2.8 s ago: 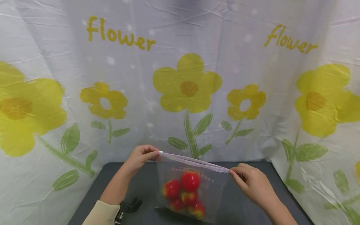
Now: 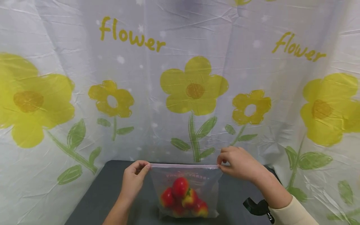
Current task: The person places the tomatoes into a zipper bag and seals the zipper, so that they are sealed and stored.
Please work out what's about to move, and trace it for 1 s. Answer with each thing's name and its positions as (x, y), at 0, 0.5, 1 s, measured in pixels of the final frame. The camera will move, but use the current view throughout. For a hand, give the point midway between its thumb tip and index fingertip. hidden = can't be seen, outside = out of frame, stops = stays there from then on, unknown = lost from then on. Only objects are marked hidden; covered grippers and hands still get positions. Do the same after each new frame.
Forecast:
clear zipper bag of tomatoes: (186, 190) (179, 185) (161, 185)
left hand: (148, 164) (155, 141) (159, 141)
right hand: (216, 167) (197, 182) (162, 193)

